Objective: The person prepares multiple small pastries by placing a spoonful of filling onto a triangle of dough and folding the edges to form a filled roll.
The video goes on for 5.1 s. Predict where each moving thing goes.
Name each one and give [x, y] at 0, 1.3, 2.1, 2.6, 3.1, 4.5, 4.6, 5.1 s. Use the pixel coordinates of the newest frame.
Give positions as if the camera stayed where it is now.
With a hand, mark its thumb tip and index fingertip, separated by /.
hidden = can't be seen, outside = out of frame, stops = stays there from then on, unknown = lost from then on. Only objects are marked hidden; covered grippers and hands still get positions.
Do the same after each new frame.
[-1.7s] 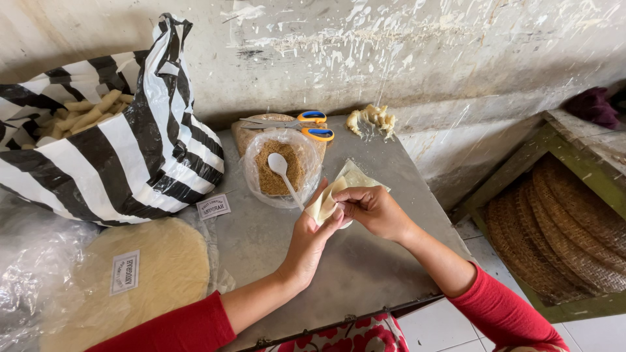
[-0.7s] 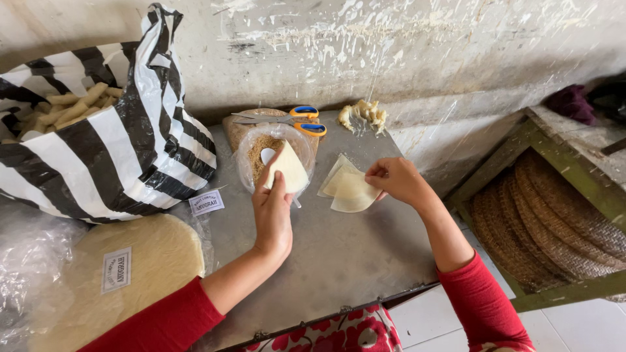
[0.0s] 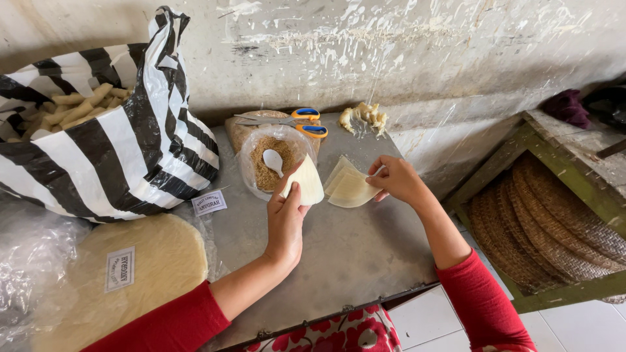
stack of triangular pastry wrappers: [305, 184] [311, 191] [319, 196] [326, 198] [316, 197] [306, 187] stops
triangular pastry wrapper: hidden hidden hidden [330, 194] [334, 200] [360, 205] [356, 208] [354, 199]
left hand: [296, 183]/[303, 162] [302, 191]/[309, 173] [307, 192]/[316, 174] [302, 193]/[325, 176] [349, 217]/[338, 201] [291, 180]/[308, 176] stops
right hand: [368, 179]/[372, 176] [362, 175]/[369, 174] [345, 183]/[349, 175] [340, 178]/[329, 187] [342, 184]/[336, 189] [368, 183]/[357, 182] [361, 184]/[351, 183] [362, 182]/[365, 175]

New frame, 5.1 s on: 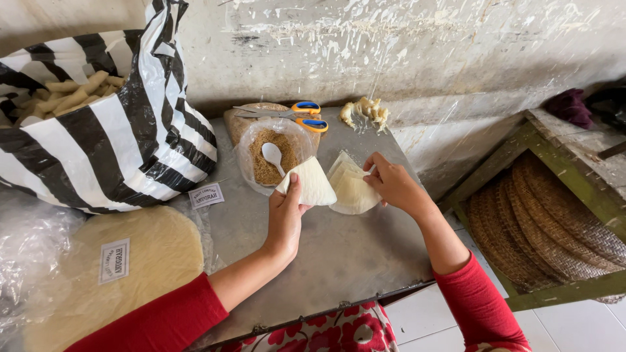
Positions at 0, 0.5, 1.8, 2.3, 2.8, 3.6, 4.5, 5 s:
stack of triangular pastry wrappers: [311, 184] [312, 185] [327, 197] [294, 177] [309, 188] [313, 189] [362, 220] [362, 219]
triangular pastry wrapper: [355, 195] [355, 198] hidden [343, 181] hidden hidden hidden hidden
triangular pastry wrapper: hidden hidden [337, 199] [345, 215] [357, 210] [359, 211] hidden hidden
left hand: [293, 177]/[309, 172] [294, 177]/[310, 173] [315, 191]/[324, 167] [287, 173]/[298, 169] [298, 179]/[312, 175] [304, 181]/[321, 179] [340, 222]/[332, 209] [343, 226]/[337, 211]
right hand: [364, 177]/[367, 170] [362, 182]/[369, 175] [341, 178]/[332, 181] [351, 199]/[351, 195] [360, 197]/[365, 184] [366, 161]/[359, 175] [359, 209]/[366, 191] [357, 210]/[364, 193]

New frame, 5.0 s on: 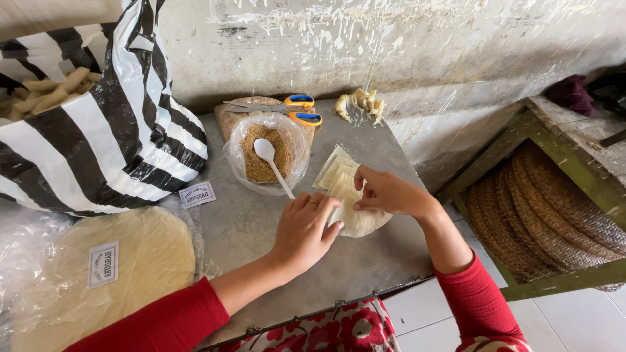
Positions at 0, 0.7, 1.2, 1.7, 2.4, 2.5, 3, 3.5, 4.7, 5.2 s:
left hand: [340, 223]/[334, 208] [343, 231]/[344, 216] [350, 232]/[342, 219] [349, 238]/[336, 223] [346, 241]/[334, 229] [345, 242]/[334, 229] [343, 238]/[339, 226] [341, 237]/[338, 223] [334, 239]/[335, 221] [325, 234]/[334, 222]
right hand: [355, 206]/[362, 188] [354, 207]/[363, 190] [381, 145]/[387, 140] [366, 108]/[347, 96] [370, 108]/[356, 109] [375, 108]/[359, 110] [372, 186]/[358, 192] [376, 212]/[347, 199] [376, 182]/[332, 194] [378, 172]/[334, 186]

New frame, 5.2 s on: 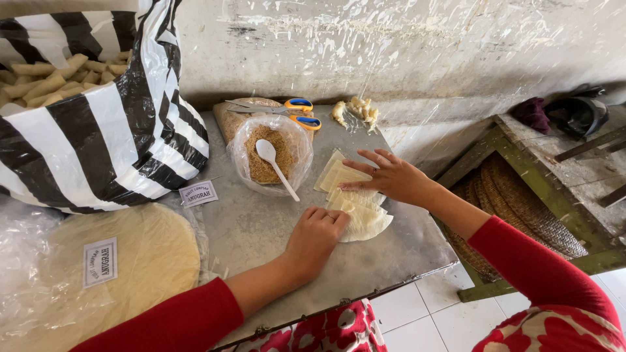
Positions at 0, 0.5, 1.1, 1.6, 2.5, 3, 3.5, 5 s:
triangular pastry wrapper: hidden hidden hidden hidden [368, 166] [363, 236] stops
left hand: [332, 232]/[342, 221] [340, 223]/[334, 200] [340, 217]/[334, 200] [341, 217]/[334, 204] [336, 212]/[333, 198] [333, 215]/[333, 200] [343, 226]/[340, 191] [338, 228]/[337, 182]
right hand: [378, 175]/[338, 187] [377, 174]/[339, 184] [376, 167]/[337, 171] [376, 158]/[343, 155] [424, 151]/[375, 148] [397, 208]/[349, 219] [389, 208]/[346, 216] [377, 227]/[339, 222]

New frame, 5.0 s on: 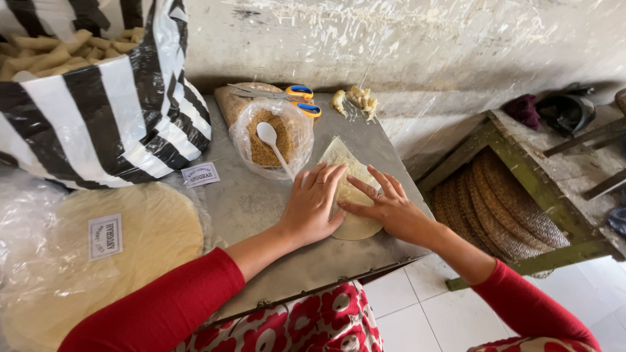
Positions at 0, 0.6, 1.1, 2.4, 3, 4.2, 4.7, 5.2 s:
left hand: [340, 212]/[341, 165] [342, 214]/[338, 164] [344, 211]/[347, 167] [346, 216]/[351, 190] [344, 205]/[343, 182] [348, 204]/[337, 184] stops
right hand: [377, 212]/[341, 206] [396, 207]/[360, 214] [393, 173]/[366, 170] [365, 109]/[346, 99] [375, 156]/[345, 153] [366, 148]/[331, 141] [375, 151]/[340, 141] [401, 189]/[361, 175]

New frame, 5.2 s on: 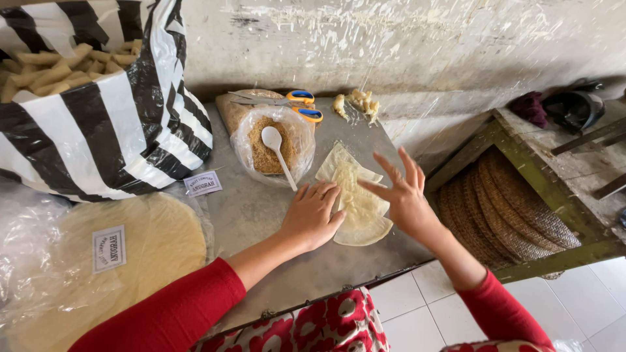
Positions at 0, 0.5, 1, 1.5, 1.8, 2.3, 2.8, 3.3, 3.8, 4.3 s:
right hand: [400, 195]/[360, 182] [382, 216]/[349, 203] [395, 211]/[350, 206] [380, 209]/[342, 199] [391, 200]/[359, 184] [381, 218]/[341, 217] [399, 197]/[355, 191] [390, 193]/[353, 178] [400, 197]/[360, 179] [415, 202]/[373, 188]

